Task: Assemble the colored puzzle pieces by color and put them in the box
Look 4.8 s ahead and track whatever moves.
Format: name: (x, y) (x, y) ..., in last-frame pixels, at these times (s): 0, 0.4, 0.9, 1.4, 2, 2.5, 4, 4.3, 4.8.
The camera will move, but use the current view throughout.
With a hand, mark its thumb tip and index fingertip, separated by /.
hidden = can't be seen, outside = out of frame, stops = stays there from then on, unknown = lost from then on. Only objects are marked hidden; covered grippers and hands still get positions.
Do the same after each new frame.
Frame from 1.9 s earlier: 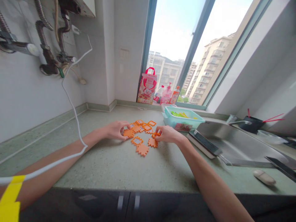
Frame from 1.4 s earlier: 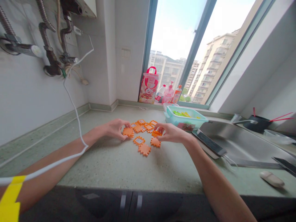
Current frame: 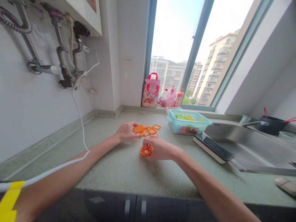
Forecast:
solid orange puzzle piece: (138, 129) (138, 132) (139, 133) (136, 136) (141, 137) (187, 115) hidden hidden hidden
orange frame puzzle piece: (147, 149) (151, 137) (192, 117) hidden hidden hidden hidden hidden hidden
solid orange puzzle piece: (147, 151) (151, 138) (191, 118) hidden hidden hidden hidden hidden hidden
solid orange puzzle piece: (146, 153) (151, 139) (191, 118) hidden hidden hidden hidden hidden hidden
orange frame puzzle piece: (156, 127) (156, 127) (156, 127) (156, 127) (156, 127) (156, 127) (146, 137) (150, 131) (149, 137)
left hand: (139, 135)/(138, 128) (142, 137)/(139, 130) (141, 138)/(139, 131) (140, 143)/(140, 134) (132, 126)/(136, 127) (135, 129)/(137, 128) (137, 134)/(139, 133) (133, 134)/(134, 132) (137, 135)/(139, 132)
right hand: (148, 158)/(145, 150) (152, 143)/(150, 136) (193, 110)/(197, 107) (138, 145)/(134, 136) (144, 141)/(138, 136) (185, 114)/(187, 112) (141, 144)/(139, 138) (145, 136)/(146, 130) (150, 141)/(145, 140)

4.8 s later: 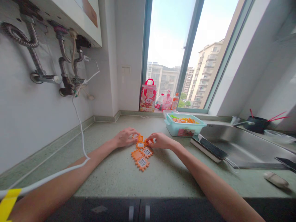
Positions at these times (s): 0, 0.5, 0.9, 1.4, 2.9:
orange frame puzzle piece: (149, 141) (157, 133) (148, 128) (149, 135) (146, 141)
orange puzzle piece with white window: (140, 139) (140, 138) (143, 138) (148, 137) (146, 142)
right hand: (151, 145)/(146, 143) (159, 137)/(155, 133) (148, 132)/(147, 129) (148, 138)/(149, 136) (147, 148)/(146, 142)

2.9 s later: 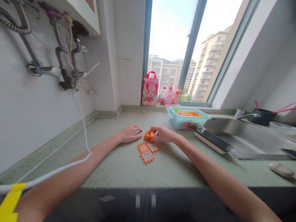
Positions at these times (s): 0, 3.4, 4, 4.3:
orange puzzle piece with white window: (148, 157) (148, 157) (143, 144) (145, 145)
solid orange puzzle piece: (143, 148) (143, 148) (144, 135) (146, 139)
orange puzzle piece with white window: (154, 147) (162, 142) (155, 133) (153, 131)
right hand: (151, 141)/(149, 135) (153, 148)/(149, 143) (150, 138)/(147, 133) (149, 134)/(147, 131)

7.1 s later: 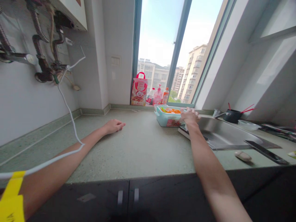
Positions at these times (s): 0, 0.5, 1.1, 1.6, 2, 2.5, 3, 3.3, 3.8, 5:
turquoise plastic box: (170, 117) (152, 118) (122, 122) (118, 122) (118, 126) stops
clear lid with turquoise handle: (160, 106) (160, 106) (164, 111) (161, 111) (161, 113) (158, 116) (159, 97) (138, 104) (127, 118) (132, 120)
left hand: (125, 124)/(121, 130) (116, 110)/(120, 115) (108, 111)/(114, 116) (111, 110)/(118, 117) (113, 112)/(113, 109) (114, 115)/(116, 109) (112, 113)/(118, 108) (115, 113)/(119, 109) (112, 106)/(120, 110) (117, 108)/(124, 104)
right hand: (182, 109)/(186, 110) (164, 112)/(168, 106) (158, 117)/(160, 113) (157, 117)/(161, 114) (157, 119)/(160, 115) (155, 120)/(158, 118) (161, 108)/(161, 108) (150, 112)/(150, 111) (147, 117)/(146, 116) (154, 113)/(151, 100)

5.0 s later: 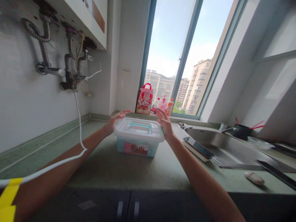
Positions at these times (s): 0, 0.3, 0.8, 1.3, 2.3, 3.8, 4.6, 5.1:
turquoise plastic box: (138, 143) (138, 143) (137, 139) (159, 128) (171, 123) (173, 120) (173, 120) (172, 122)
clear lid with turquoise handle: (139, 129) (139, 130) (138, 128) (160, 119) (172, 116) stops
left hand: (125, 116)/(131, 112) (128, 120)/(135, 117) (121, 115)/(122, 115) (122, 125)/(121, 125) (120, 124)/(119, 125) (138, 140)/(142, 135) (144, 156)/(153, 145) (142, 145)/(146, 139)
right hand: (159, 123)/(156, 111) (156, 124)/(150, 118) (154, 124)/(150, 128) (168, 119)/(166, 122) (174, 125)/(178, 120) (153, 148)/(151, 140) (157, 142)/(155, 132) (174, 125)/(173, 120)

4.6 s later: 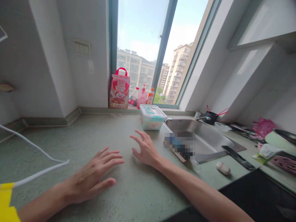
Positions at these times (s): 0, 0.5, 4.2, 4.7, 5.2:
turquoise plastic box: (152, 119) (151, 120) hidden hidden (99, 153)
clear lid with turquoise handle: (153, 112) (153, 113) (94, 141) (98, 124) (148, 115)
left hand: (114, 182)/(126, 162) (111, 165)/(118, 153) unknown
right hand: (134, 150)/(130, 137) (154, 123)/(153, 117) (96, 128)/(100, 128) (109, 112)/(111, 115) (151, 108)/(148, 108)

